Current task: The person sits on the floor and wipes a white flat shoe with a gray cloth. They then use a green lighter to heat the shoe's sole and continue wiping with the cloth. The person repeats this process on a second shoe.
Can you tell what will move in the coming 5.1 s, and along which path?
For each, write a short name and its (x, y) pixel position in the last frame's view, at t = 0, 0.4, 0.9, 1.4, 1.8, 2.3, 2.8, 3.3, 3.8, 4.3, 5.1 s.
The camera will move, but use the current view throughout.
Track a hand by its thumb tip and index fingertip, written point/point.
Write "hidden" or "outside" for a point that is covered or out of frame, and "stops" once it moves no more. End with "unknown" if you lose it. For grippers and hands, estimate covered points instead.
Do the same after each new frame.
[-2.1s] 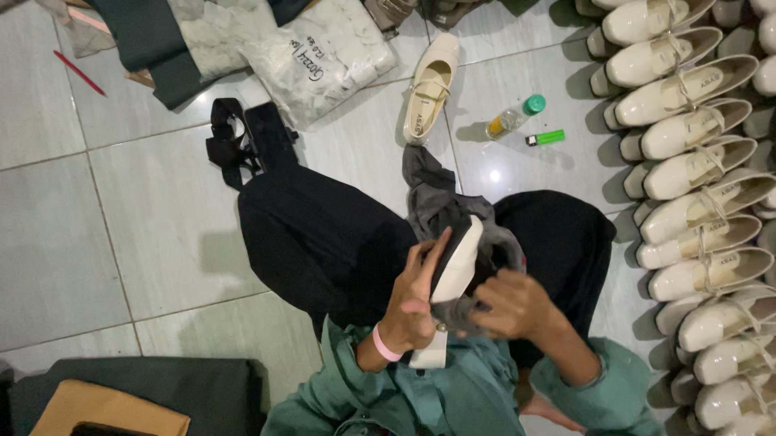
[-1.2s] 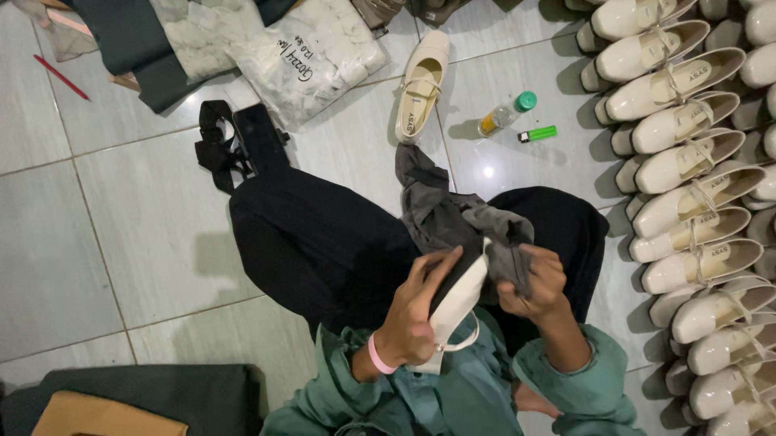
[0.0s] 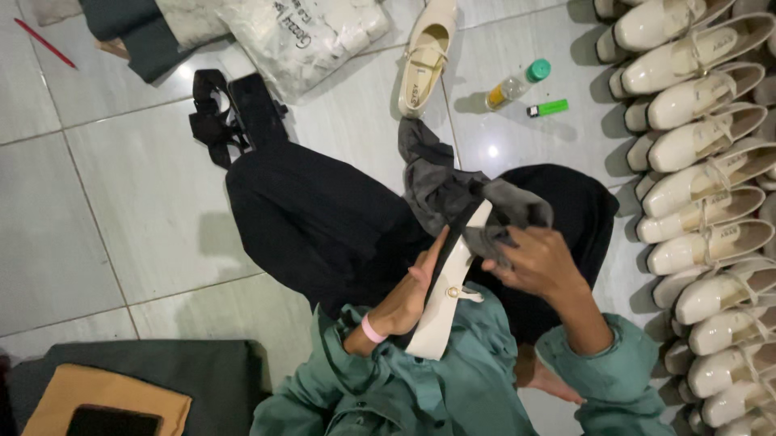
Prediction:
white flat shoe with black sole: (445, 281) (437, 251) (409, 187) (444, 186) (418, 181) (427, 187) (414, 184) (427, 186) (435, 194) (445, 200) (454, 201)
gray cloth: (475, 201) (480, 206) (470, 226) (475, 224) (481, 221) (476, 199) (478, 219) (479, 202) (487, 225) (492, 210) (496, 217)
left hand: (413, 271)/(443, 226) (390, 249)/(421, 201) (364, 204)/(385, 151) (476, 281)/(416, 209) (459, 293)/(399, 230) (452, 275)/(423, 243) (443, 274)/(406, 244) (453, 281)/(408, 248) (453, 298)/(409, 231) (455, 302)/(416, 232) (459, 304)/(426, 234)
right hand: (481, 269)/(496, 249) (490, 251)/(502, 230) (440, 288)/(471, 261) (451, 272)/(456, 252) (480, 281)/(473, 260) (463, 235)/(466, 211) (454, 273)/(461, 252) (469, 233)/(474, 219) (488, 306)/(479, 287) (489, 296)/(485, 269) (496, 294)/(487, 273)

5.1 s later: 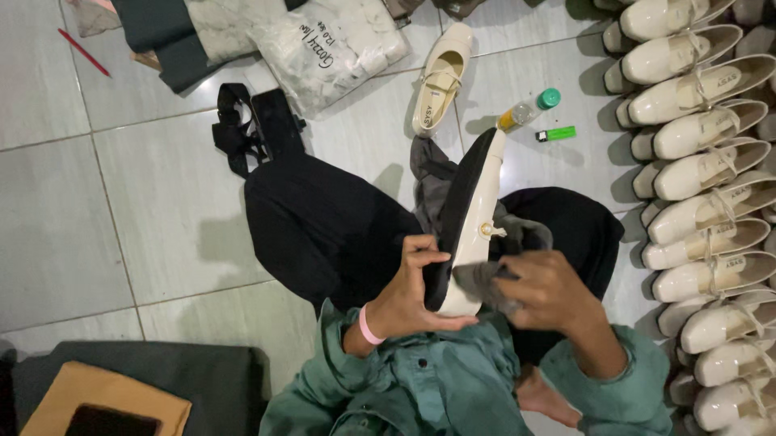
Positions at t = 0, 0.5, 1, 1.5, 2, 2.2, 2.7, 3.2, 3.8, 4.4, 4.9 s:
white flat shoe with black sole: (468, 224) (465, 223) (463, 224) (446, 212) (438, 212) (430, 214) (433, 204) (442, 215) (458, 236) (464, 236) (473, 238)
gray cloth: (507, 242) (506, 248) (505, 256) (516, 183) (504, 183) (523, 171) (519, 176) (518, 188) (510, 238) (511, 241) (514, 250)
small clear bottle with green cap: (527, 110) (527, 110) (527, 110) (527, 110) (540, 133) (576, 136) (559, 129) (525, 124) stops
left hand: (469, 325)/(441, 254) (467, 323)/(438, 252) (466, 325)/(436, 252) (463, 307)/(421, 252) (467, 348)/(412, 242) (464, 345)/(405, 243) (467, 338)/(415, 258) (453, 357)/(419, 255) (423, 364)/(425, 252) (443, 373)/(438, 262) (442, 375)/(445, 266)
right hand: (505, 317)/(497, 296) (500, 312)/(496, 297) (519, 313)/(514, 303) (533, 123)/(580, 111) (551, 113)/(577, 120) (619, 138)/(616, 140) (595, 116)/(628, 129) (550, 156)/(555, 163) (487, 322)/(507, 301) (487, 322)/(501, 294) (489, 336)/(510, 308)

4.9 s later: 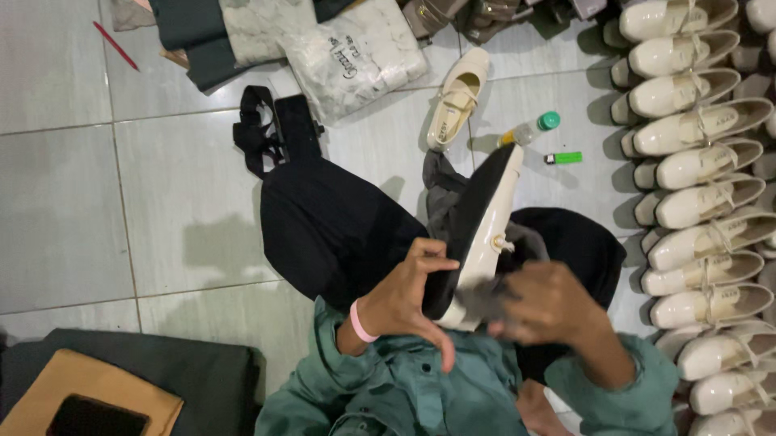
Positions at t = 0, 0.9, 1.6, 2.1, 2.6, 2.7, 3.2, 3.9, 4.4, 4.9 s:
white flat shoe with black sole: (478, 236) (474, 235) (472, 233) (466, 224) (466, 222) (458, 217) (441, 220) (417, 198) (425, 186) (420, 189)
gray cloth: (515, 252) (516, 244) (515, 254) (511, 240) (508, 240) (507, 247) (494, 242) (495, 236) (491, 237) (483, 222)
left hand: (441, 372)/(450, 261) (439, 374)/(449, 253) (448, 374)/(449, 255) (449, 365)/(446, 248) (447, 365)/(440, 254) (443, 357)/(431, 241) (399, 232)/(418, 219) (421, 257)/(402, 232) (461, 267)/(425, 239) (469, 270)/(429, 247)
right hand: (488, 336)/(509, 308) (503, 284)/(524, 276) (486, 334)/(507, 310) (490, 292)/(505, 275) (486, 289)/(512, 279) (483, 316)/(507, 298) (463, 309)/(491, 294) (453, 299)/(485, 294) (480, 250)/(483, 220) (473, 235)/(469, 220)

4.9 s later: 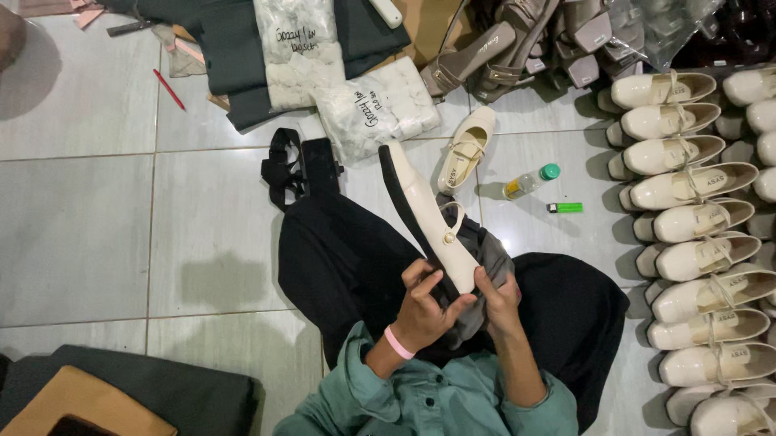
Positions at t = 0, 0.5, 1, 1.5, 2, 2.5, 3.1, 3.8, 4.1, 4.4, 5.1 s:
white flat shoe with black sole: (429, 224) (448, 258) (479, 289) (483, 294) (481, 301) (477, 304) (479, 304) (485, 303) stops
gray cloth: (487, 258) (492, 289) (529, 267) (546, 269) (539, 275) (538, 267) (543, 277) (535, 262) (546, 268) (542, 271) (559, 278)
left hand: (474, 301)/(437, 275) (465, 303)/(422, 230) (470, 349)/(459, 259) (468, 352)/(464, 263) (475, 357)/(465, 264) (472, 361)/(464, 268) (474, 364)/(470, 267) (473, 367)/(469, 269) (469, 367)/(469, 270) (467, 362)/(470, 271) (462, 369)/(464, 277)
right hand: (478, 269)/(475, 256) (477, 323)/(480, 311) (531, 308)/(537, 289) (530, 350)/(514, 329) (537, 345)/(523, 324) (552, 318)/(546, 301) (533, 342)/(533, 324) (530, 285)/(550, 276) (531, 291)/(547, 282) (528, 306)/(550, 305) (573, 286)/(580, 275)

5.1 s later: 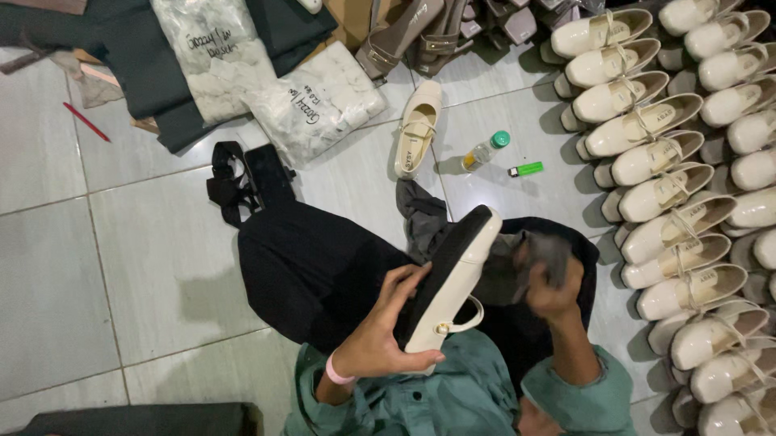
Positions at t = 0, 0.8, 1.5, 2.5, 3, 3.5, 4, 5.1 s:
white flat shoe with black sole: (450, 287) (381, 218) (432, 260) (426, 275) (424, 299) (425, 296) stops
gray cloth: (519, 252) (465, 261) (494, 241) (485, 208) (474, 207) (473, 244) (457, 269) (470, 261)
small clear bottle with green cap: (485, 151) (485, 151) (485, 151) (526, 166) (498, 165) (474, 170) stops
left hand: (437, 363)/(424, 269) (396, 285)/(414, 234) (442, 303)/(429, 241) (442, 337)/(399, 245) (442, 352)/(404, 248) (433, 347)/(400, 247) (426, 350)/(406, 251) (431, 347)/(408, 254)
right hand: (533, 258)/(537, 246) (495, 311)/(500, 310) (525, 194)/(531, 181) (558, 165)/(530, 160) (513, 149)/(525, 154) (504, 238)/(506, 229) (475, 291)/(467, 275) (470, 311)/(464, 301)

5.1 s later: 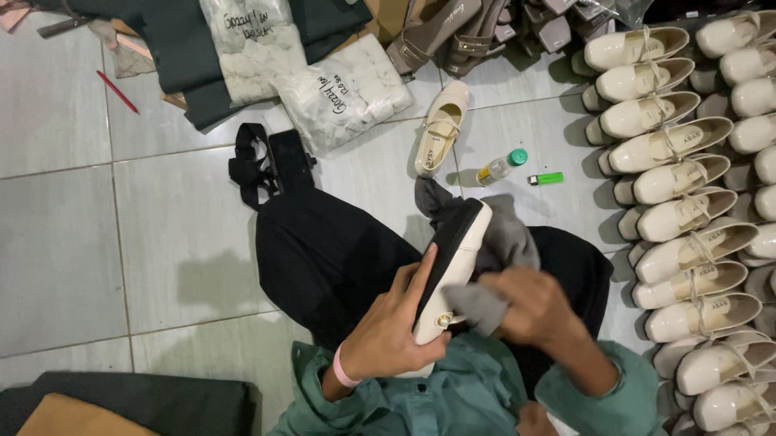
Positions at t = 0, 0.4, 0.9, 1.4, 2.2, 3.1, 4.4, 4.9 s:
white flat shoe with black sole: (447, 285) (452, 289) (457, 292) (456, 282) (447, 284) (434, 295) (443, 312) (446, 319)
gray cloth: (500, 248) (519, 243) (546, 208) (536, 230) (494, 251) (368, 252) stops
green lighter: (546, 178) (546, 178) (546, 178) (546, 178) (546, 178) (534, 179) (503, 277) (512, 281)
left hand: (444, 337)/(430, 242) (451, 347)/(439, 243) (448, 352)/(443, 249) (464, 359)/(442, 246) (441, 315)/(431, 241) (402, 292)/(422, 245) (422, 305)/(436, 264) (432, 323)/(444, 265)
right hand: (484, 306)/(480, 296) (491, 308)/(485, 295) (531, 248)/(528, 232) (509, 267)/(504, 250) (496, 301)/(492, 285) (533, 184)/(540, 161) (496, 306)/(506, 232) (449, 297)/(522, 228)

